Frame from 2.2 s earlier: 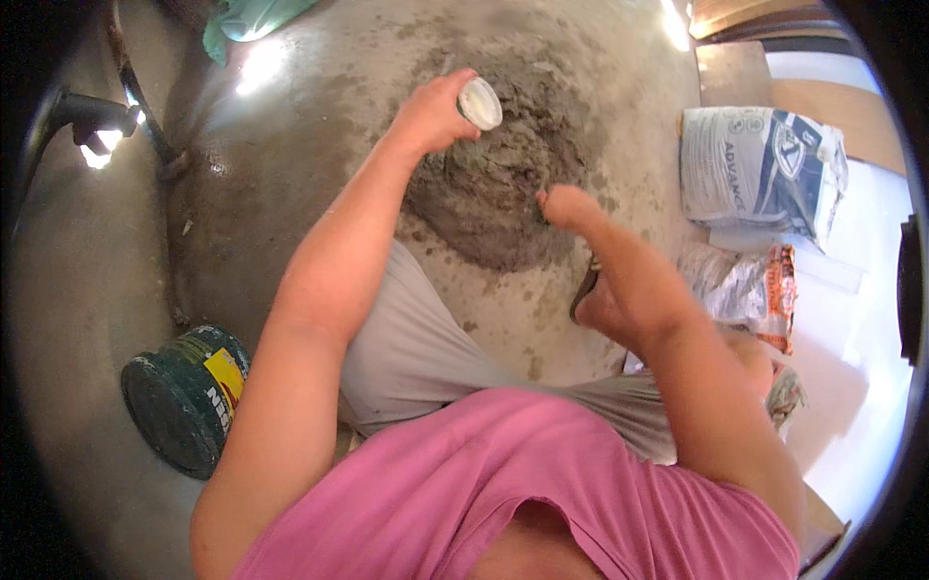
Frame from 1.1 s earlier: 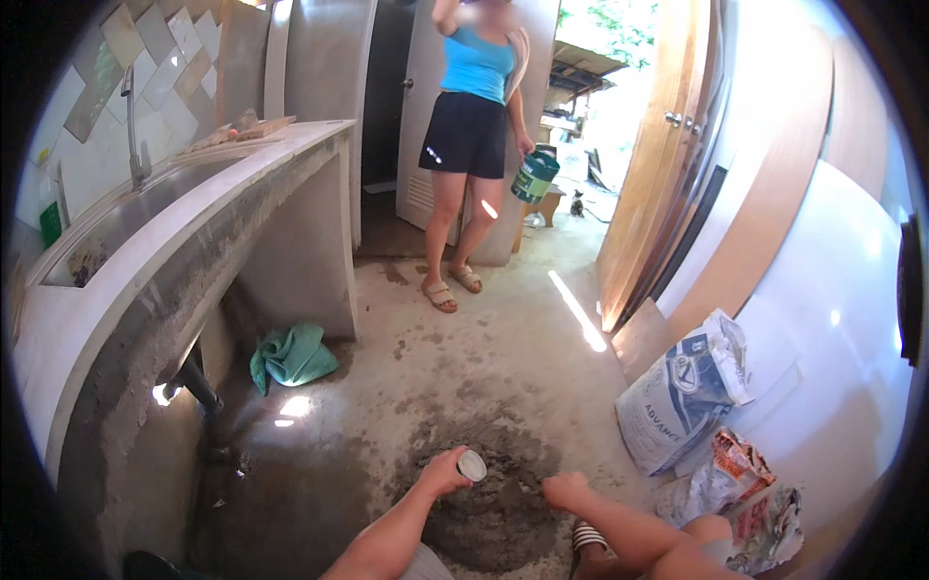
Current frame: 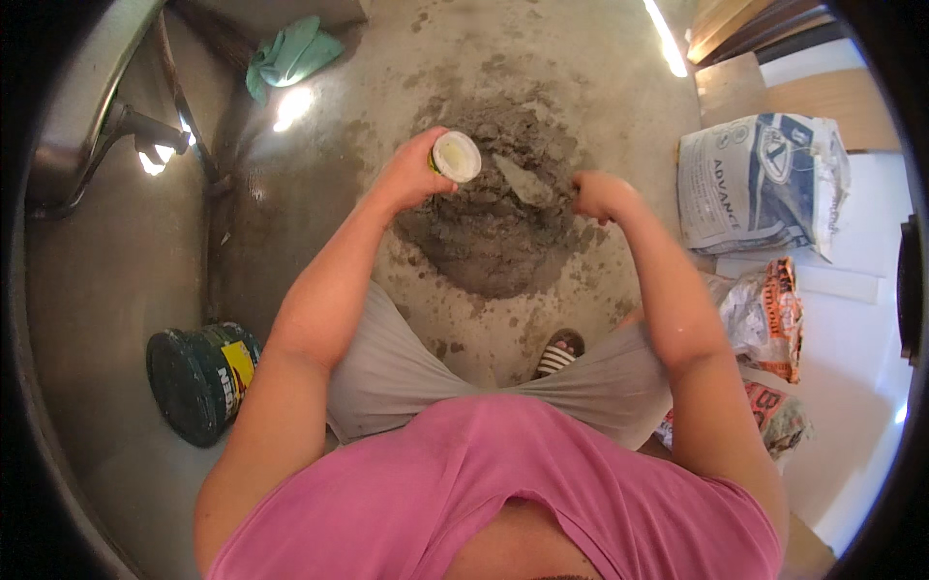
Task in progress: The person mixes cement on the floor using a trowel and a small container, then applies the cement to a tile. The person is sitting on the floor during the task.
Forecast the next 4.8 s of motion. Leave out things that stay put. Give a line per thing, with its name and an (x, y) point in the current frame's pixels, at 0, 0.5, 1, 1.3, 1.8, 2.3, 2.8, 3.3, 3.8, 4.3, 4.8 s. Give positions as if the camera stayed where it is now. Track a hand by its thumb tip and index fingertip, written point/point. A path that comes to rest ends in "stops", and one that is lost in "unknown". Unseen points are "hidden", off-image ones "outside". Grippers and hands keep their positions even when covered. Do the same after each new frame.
small yellow plastic cup with white rim: (454, 157) (454, 151) (450, 149) (448, 154) (463, 149) (485, 145) (461, 150) (461, 149) (454, 148) (445, 145) (446, 150)
cement-covered metal trowel: (528, 184) (558, 190) (519, 210) (552, 179) (550, 169) (533, 188) (526, 179) (518, 159) (501, 172) (534, 176) (519, 192)
left hand: (452, 187)/(449, 134) (454, 181)/(449, 128) (447, 182)/(440, 131) (446, 183)/(441, 133) (461, 178)/(454, 131) (474, 173)/(466, 123) (461, 179)/(453, 133) (461, 176)/(450, 128) (455, 174)/(449, 132) (439, 173)/(428, 124) (446, 174)/(435, 123)
right hand: (580, 206)/(583, 198) (607, 202)/(609, 201) (554, 233)/(554, 231) (576, 203)/(577, 199) (563, 203)/(563, 204) (540, 208)/(545, 205) (548, 204)/(551, 207) (542, 185)/(542, 185) (520, 193)/(524, 191) (547, 200)/(546, 195) (542, 219)/(546, 212)

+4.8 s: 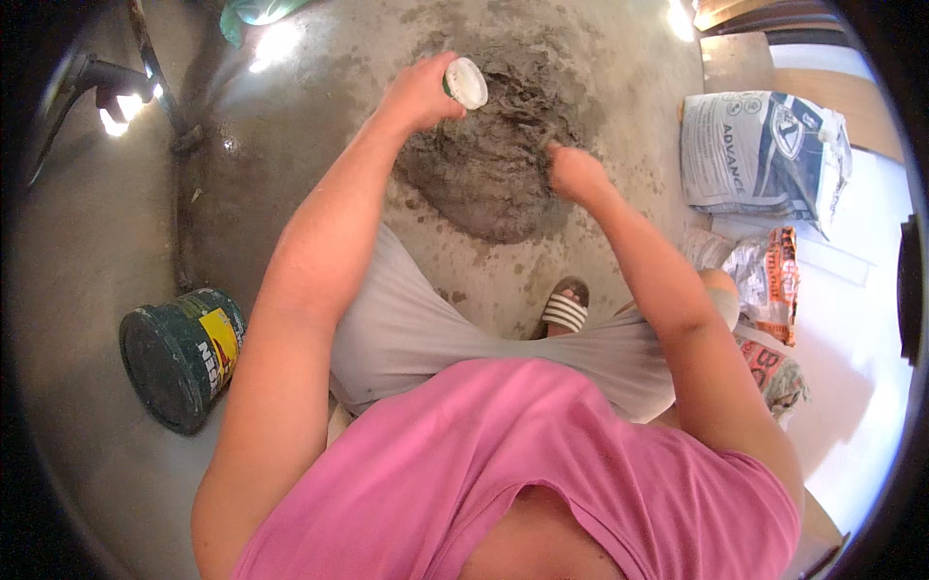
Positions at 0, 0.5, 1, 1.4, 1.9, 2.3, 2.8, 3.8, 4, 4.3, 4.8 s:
small yellow plastic cup with white rim: (464, 84) (454, 47) (447, 50) (461, 53) (487, 49) (473, 46) (462, 47) (469, 48) (464, 48) (475, 47) (478, 45)
cement-covered metal trowel: (534, 136) (522, 157) (559, 97) (572, 143) (539, 181) (518, 147) (527, 74) (526, 122) (540, 69) (530, 127) (513, 119)
left hand: (464, 110)/(454, 55) (464, 73)/(444, 32) (453, 79)/(439, 35) (468, 78)/(451, 33) (487, 75)/(477, 31) (481, 71)/(472, 29) (469, 70)/(464, 30) (470, 77)/(454, 29) (473, 74)/(470, 35) (480, 76)/(463, 28) (479, 72)/(471, 30)
right hand: (558, 167)/(560, 160) (528, 189)/(533, 179) (579, 122)/(582, 125) (582, 174)/(585, 172) (528, 211)/(540, 206) (532, 188)/(536, 173) (576, 97)/(570, 96) (556, 131)/(561, 130) (588, 84)/(585, 82) (556, 155)/(560, 155) (548, 150)/(552, 145)

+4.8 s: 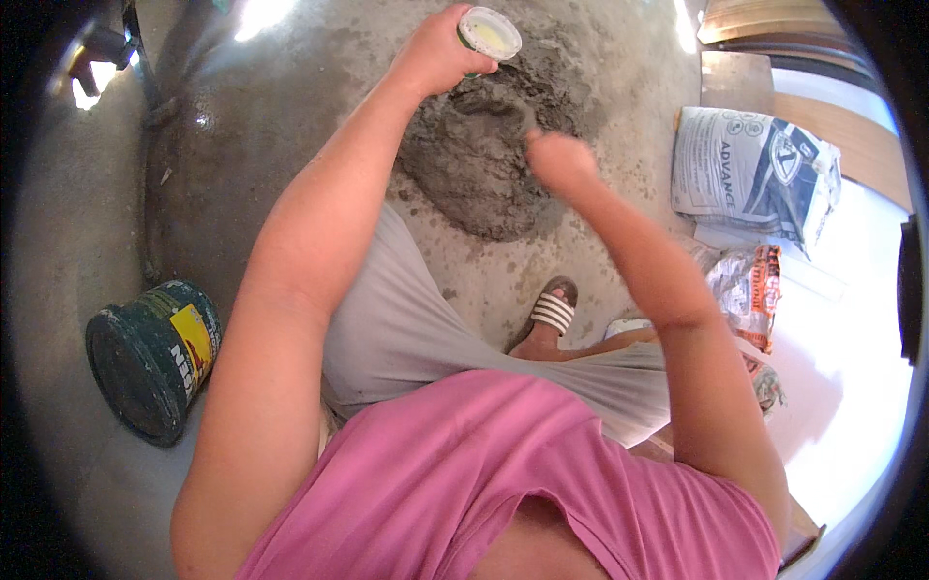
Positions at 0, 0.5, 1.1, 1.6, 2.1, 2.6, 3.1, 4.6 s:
small yellow plastic cup with white rim: (489, 35) (486, 37) (487, 38) (484, 37) (479, 35) (479, 35) (478, 36) (330, 160)
cement-covered metal trowel: (508, 113) (508, 148) (548, 140) (534, 54) (542, 126) (532, 143) (546, 169) (510, 118)
left hand: (488, 64)/(482, 18) (490, 64)/(487, 22) (489, 66)/(479, 17) (491, 63)/(484, 19) (484, 60)/(478, 15) (482, 63)/(464, 16) (481, 64)/(466, 15) (351, 167)/(312, 162)
right hand: (544, 146)/(547, 141) (530, 165)/(541, 163) (590, 151)/(589, 145) (573, 77)/(564, 69) (580, 156)/(585, 156) (558, 180)/(556, 168) (559, 202)/(561, 188) (562, 133)/(554, 126)

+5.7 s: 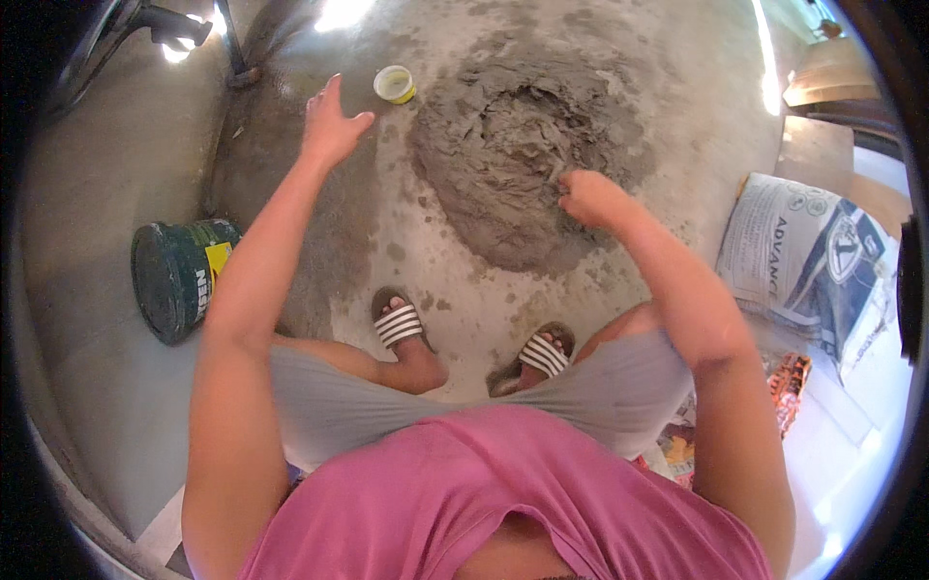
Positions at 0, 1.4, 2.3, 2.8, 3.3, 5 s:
cement-covered metal trowel: (553, 162) (576, 219) (562, 132) hidden hidden hidden
left hand: (366, 118)/(332, 78) (418, 203)/(407, 161) (378, 187)/(360, 146) unknown
right hand: (571, 197)/(574, 189) (578, 215)/(583, 226) (580, 186)/(587, 164) (555, 143)/(560, 122) (547, 124)/(551, 110) (531, 78)/(538, 74)

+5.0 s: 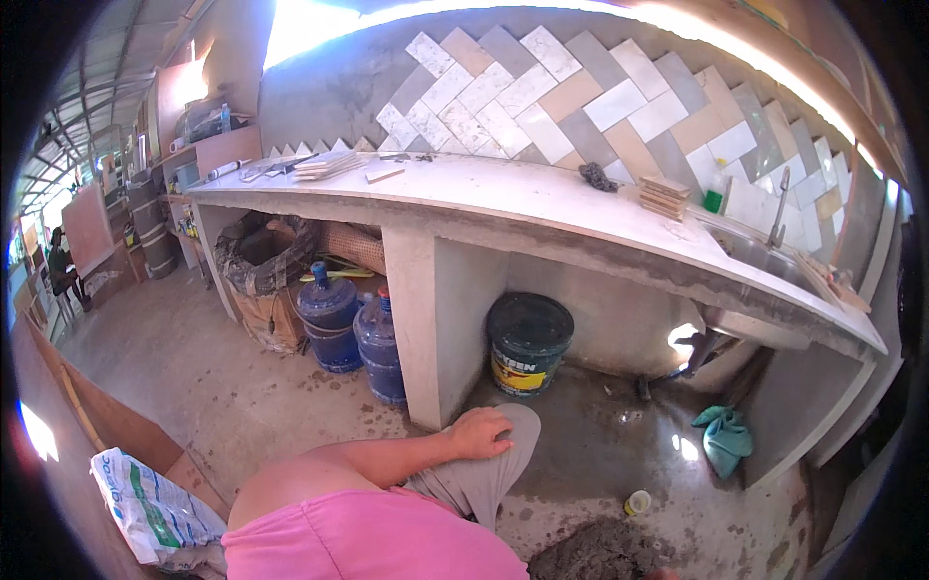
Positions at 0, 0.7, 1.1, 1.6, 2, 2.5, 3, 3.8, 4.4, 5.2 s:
left hand: (510, 447)/(504, 430) (544, 523)/(564, 499) (543, 342)/(538, 237) (244, 308)/(202, 218) (247, 272)/(212, 204) (292, 236)/(252, 173) (279, 232)/(230, 167) (515, 395)/(509, 380) (511, 454)/(498, 440) (412, 434)/(412, 428)
right hand: (648, 576)/(650, 579) (640, 573)/(644, 574) outside outside (635, 578)/(646, 573) (631, 574)/(641, 571) (633, 571)/(640, 570) (634, 570)/(636, 573) outside (647, 561)/(651, 559)

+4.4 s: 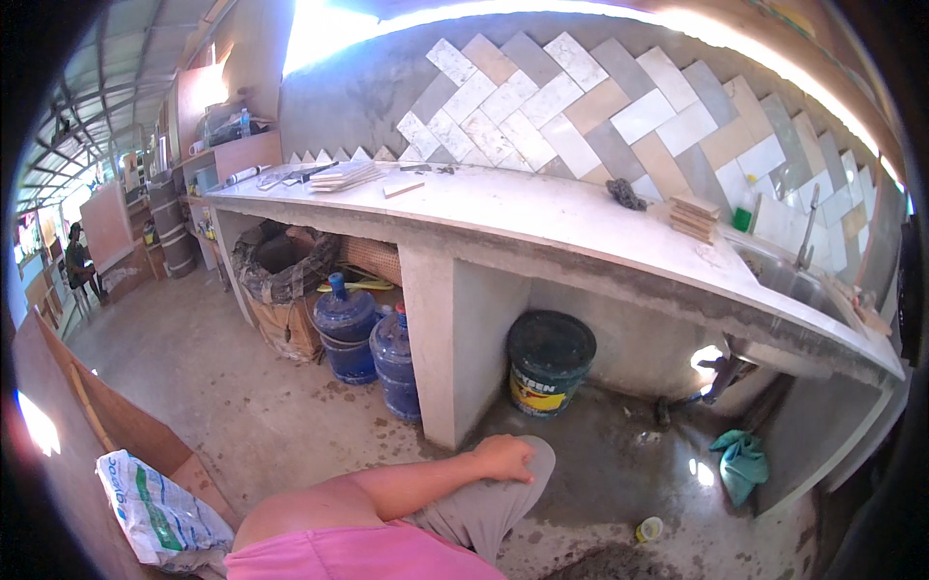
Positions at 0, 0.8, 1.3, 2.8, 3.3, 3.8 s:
gray rectangular tile: (345, 171) (345, 171) (345, 168) (372, 91) (358, 132) (358, 163)
left hand: (529, 482)/(516, 466) (428, 458)/(429, 452) (355, 185)/(346, 184) (379, 138)/(352, 91) (357, 150)/(335, 116) (349, 171)/(340, 163)

